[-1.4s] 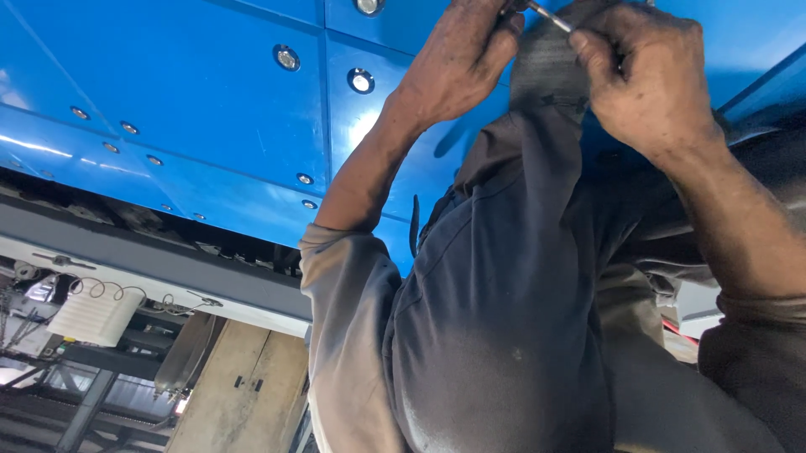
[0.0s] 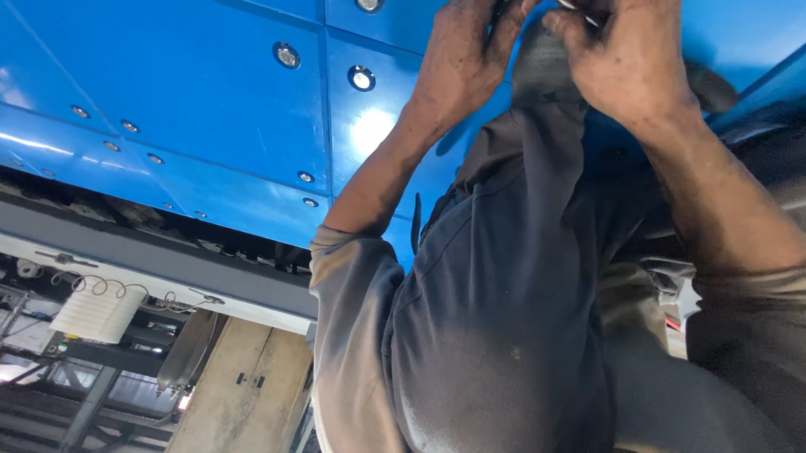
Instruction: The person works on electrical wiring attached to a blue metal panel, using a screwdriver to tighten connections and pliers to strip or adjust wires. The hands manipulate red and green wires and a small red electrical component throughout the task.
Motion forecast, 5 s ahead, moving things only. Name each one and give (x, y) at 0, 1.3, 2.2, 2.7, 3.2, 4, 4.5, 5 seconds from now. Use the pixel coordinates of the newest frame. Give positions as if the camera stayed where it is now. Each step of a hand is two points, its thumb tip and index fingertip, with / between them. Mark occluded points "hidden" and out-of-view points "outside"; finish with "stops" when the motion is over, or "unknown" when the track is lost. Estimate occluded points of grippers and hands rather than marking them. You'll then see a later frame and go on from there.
metal-shaft screwdriver: (582, 14) hidden hidden (561, 12) (571, 12) outside outside hidden
left hand: (529, 9)/outside (501, 6)/outside outside/(508, 6) (508, 7)/(507, 5) (502, 10)/(505, 19) (490, 4)/(504, 4) (472, 2)/outside (472, 7)/outside

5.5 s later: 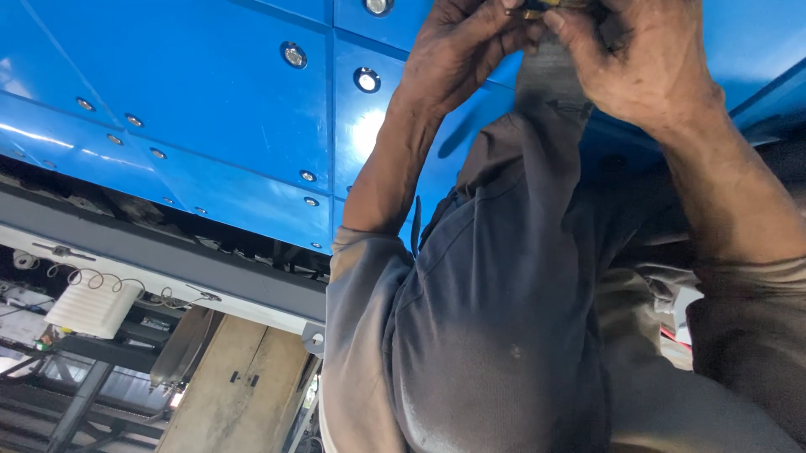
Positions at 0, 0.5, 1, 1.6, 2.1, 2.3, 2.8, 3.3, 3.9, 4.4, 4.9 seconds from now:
small red electrical component with wires: (533, 10) (549, 9) (459, 5) outside outside stops
left hand: (497, 7)/outside (520, 7)/(529, 14) outside/(557, 10) outside (552, 4)/outside (561, 5)/outside outside outside outside outside outside
right hand: (575, 33)/(571, 24) (569, 21)/(567, 13) outside outside outside outside outside outside outside outside outside

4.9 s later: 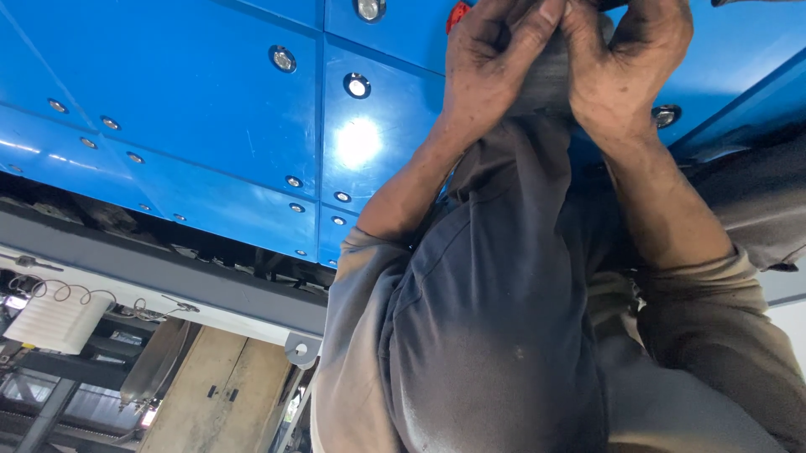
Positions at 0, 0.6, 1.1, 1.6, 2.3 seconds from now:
small red electrical component with wires: (458, 15) (451, 12) (554, 25) (556, 23) (450, 27)
left hand: (547, 16)/(552, 0) (530, 9)/outside (541, 15)/(538, 17) (546, 18)/(550, 13) (554, 26)/outside
right hand: (567, 6)/outside (576, 22)/(578, 11) unknown

